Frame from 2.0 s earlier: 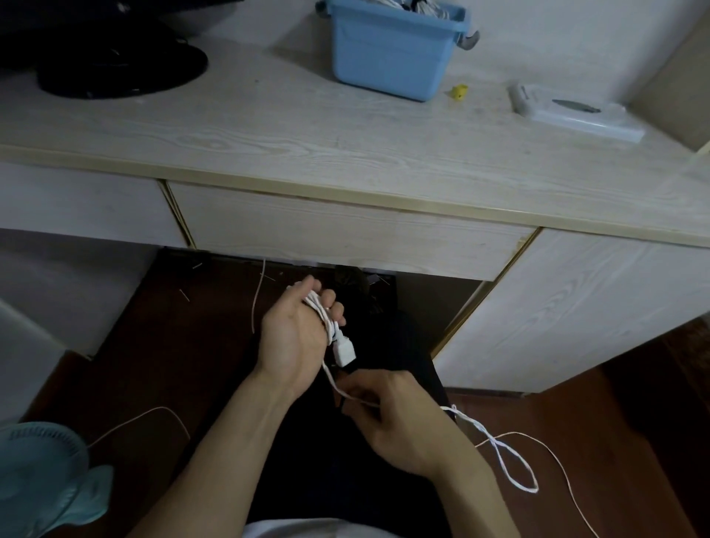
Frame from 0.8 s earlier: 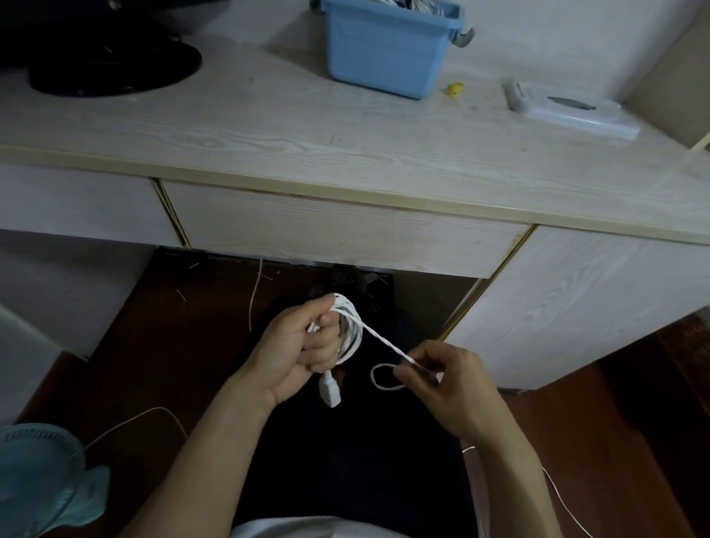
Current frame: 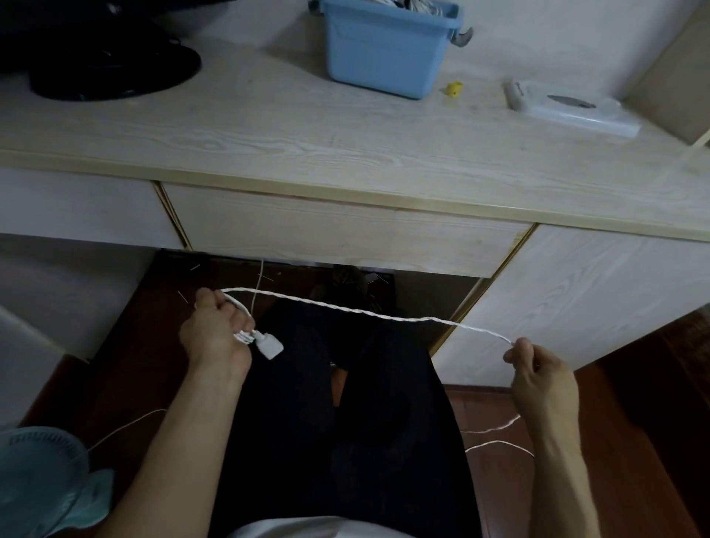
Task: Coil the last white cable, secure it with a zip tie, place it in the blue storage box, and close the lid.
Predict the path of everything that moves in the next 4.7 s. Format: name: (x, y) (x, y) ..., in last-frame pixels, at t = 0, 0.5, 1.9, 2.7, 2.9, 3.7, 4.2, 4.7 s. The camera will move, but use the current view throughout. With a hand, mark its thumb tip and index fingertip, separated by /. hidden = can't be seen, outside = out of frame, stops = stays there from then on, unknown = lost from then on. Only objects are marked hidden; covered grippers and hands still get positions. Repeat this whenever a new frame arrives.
white extension cable: (244, 319) (342, 348) (307, 320) (363, 388) (333, 321) (352, 343) (344, 412) (295, 296)
left hand: (215, 286)/(223, 300) (344, 321)/(314, 347) (305, 288)/(316, 297) (372, 330)/(333, 370) (294, 271)/(288, 311) (367, 350)/(358, 371) (373, 368)/(332, 395) (249, 255)/(257, 278)
right hand: (520, 339)/(501, 356) (390, 363)/(392, 316) (341, 406)/(326, 390) (381, 357)/(397, 367) (426, 333)/(417, 357) (352, 372)/(344, 394) (367, 368)/(387, 378) (375, 358)/(372, 383)

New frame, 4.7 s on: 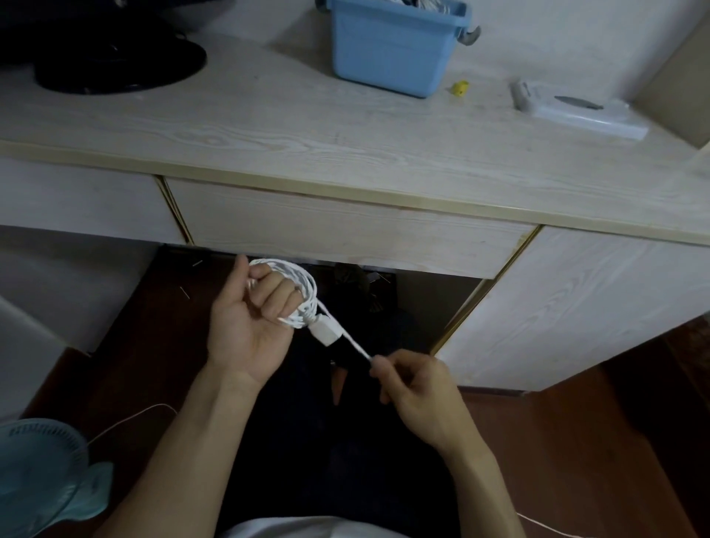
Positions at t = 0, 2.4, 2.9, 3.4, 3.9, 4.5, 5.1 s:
white extension cable: (296, 294) (337, 397) (337, 404) (336, 337) (338, 351) (365, 362) (312, 311)
left hand: (250, 252)/(258, 275) (349, 351)/(309, 381) (362, 370)/(324, 401) (312, 295)/(305, 325) (325, 306)/(306, 338) (376, 320)/(354, 351) (295, 275)/(294, 285)
right hand: (375, 358)/(372, 382) (362, 385)/(367, 377) (396, 348)/(389, 354) (416, 356)/(415, 361) (473, 364)/(473, 380) (507, 338)/(502, 339) (392, 396)/(388, 399)

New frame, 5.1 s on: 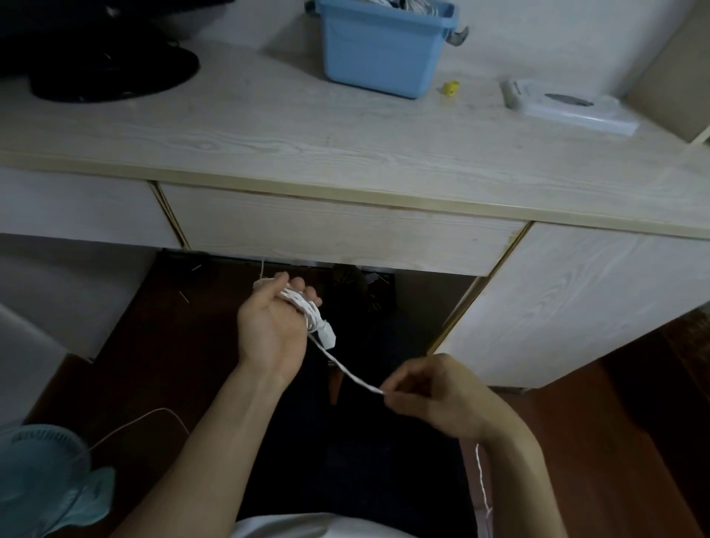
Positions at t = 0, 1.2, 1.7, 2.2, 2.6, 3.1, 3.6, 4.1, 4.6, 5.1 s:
white extension cable: (305, 311) (305, 316) (293, 315) (348, 370) (313, 314) (295, 309) (294, 316) (362, 350) (266, 306) (354, 373)
left hand: (288, 276)/(287, 286) (263, 284)/(264, 310) (272, 270)/(285, 291) (363, 319)/(350, 385) (272, 273)/(279, 303) (282, 281)/(295, 277) (267, 271)/(302, 291) (364, 307)/(359, 363) (228, 274)/(254, 286) (371, 321)/(375, 376)
right hand: (386, 394)/(382, 396) (423, 330)/(411, 365) (343, 404)/(351, 416) (367, 350)/(384, 361) (415, 334)/(405, 357) (330, 405)/(350, 437) (338, 389)/(338, 409) (391, 338)/(395, 341) (363, 386)/(362, 405) (375, 344)/(369, 354)

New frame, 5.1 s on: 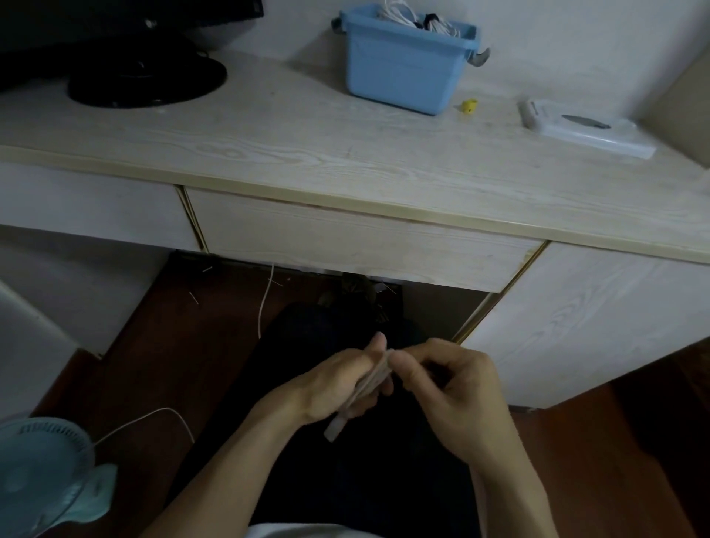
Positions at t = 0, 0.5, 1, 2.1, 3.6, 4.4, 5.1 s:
white extension cable: (368, 384) (362, 358) (367, 378) (325, 299) (445, 129) (394, 99) (392, 85)
yellow cable tie strap: (469, 105) (469, 105) (469, 105) (469, 105) (469, 105) (469, 105) (450, 106)
left hand: (387, 333)/(388, 387) (387, 389)/(373, 381) (368, 326)/(343, 372) (356, 308)/(351, 315) (457, 97)/(446, 134) (402, 76)/(406, 90) (386, 55)/(385, 74)
right hand: (392, 356)/(385, 365) (400, 345)/(409, 359) (405, 344)/(408, 377) (361, 360)/(371, 334) (471, 67)/(455, 76) (401, 92)/(408, 87) (461, 91)/(462, 91)

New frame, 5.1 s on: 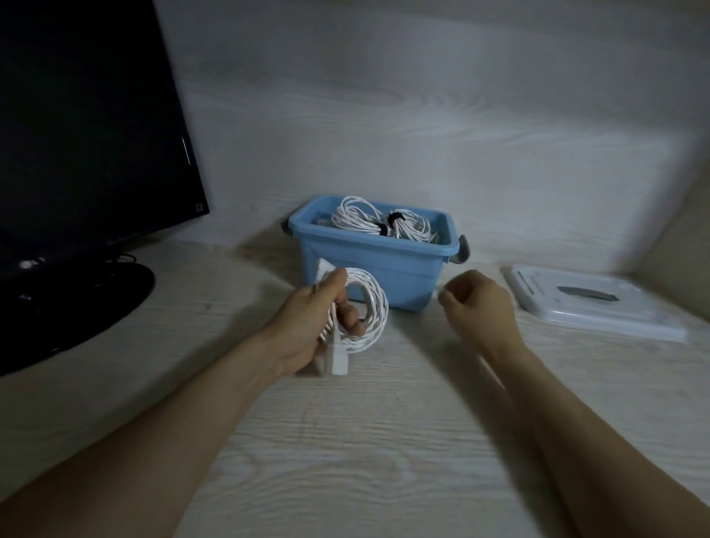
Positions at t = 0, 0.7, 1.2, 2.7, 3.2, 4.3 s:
yellow cable tie strap: (433, 304) (405, 322) (382, 312) (405, 297) (408, 303) (389, 315)
left hand: (346, 273)/(347, 300) (359, 284)/(356, 296) (374, 306)/(371, 327) (375, 313)/(370, 336) (369, 314)/(367, 350) (366, 287)/(357, 338)
right hand: (444, 291)/(445, 289) (403, 308)/(404, 317) (384, 317)/(376, 302) (440, 277)/(411, 280) (436, 264)/(419, 283) (390, 319)/(395, 326)

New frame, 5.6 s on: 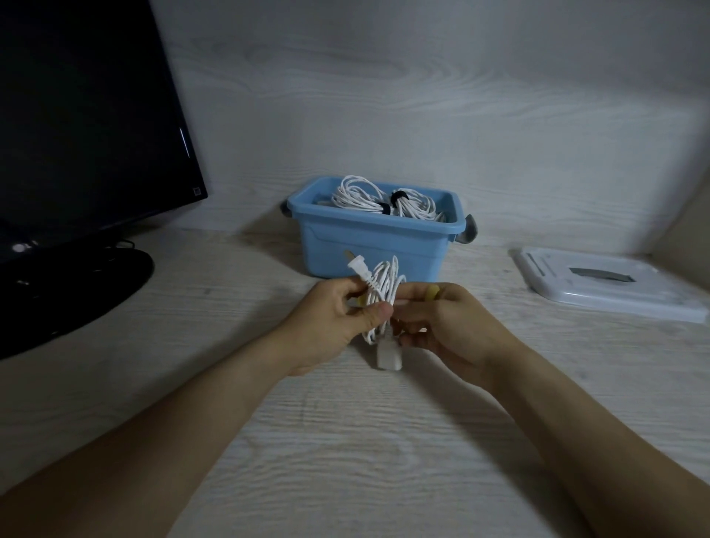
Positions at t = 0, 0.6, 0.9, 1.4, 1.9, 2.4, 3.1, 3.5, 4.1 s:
white extension cable: (380, 300) (375, 291) (379, 288) (386, 306) (371, 312) (371, 301) (357, 324) (350, 326) (381, 336)
yellow cable tie strap: (430, 293) (359, 281) (376, 294) (399, 317) (376, 314) (402, 318) (392, 283) (387, 309) (395, 304)
left hand: (390, 310)/(400, 288) (376, 282)/(378, 295) (379, 268)/(375, 290) (380, 279)/(395, 299) (369, 275)/(378, 304) (377, 281)/(363, 306) (372, 306)/(370, 321) (389, 315)/(383, 325) (386, 323)/(372, 341)
right hand: (392, 319)/(374, 307) (389, 312)/(375, 303) (395, 295)/(392, 301) (384, 289)/(398, 303) (382, 356)/(379, 309) (390, 302)/(382, 295) (388, 329)/(375, 303) (380, 323)/(366, 313) (384, 297)/(388, 298)

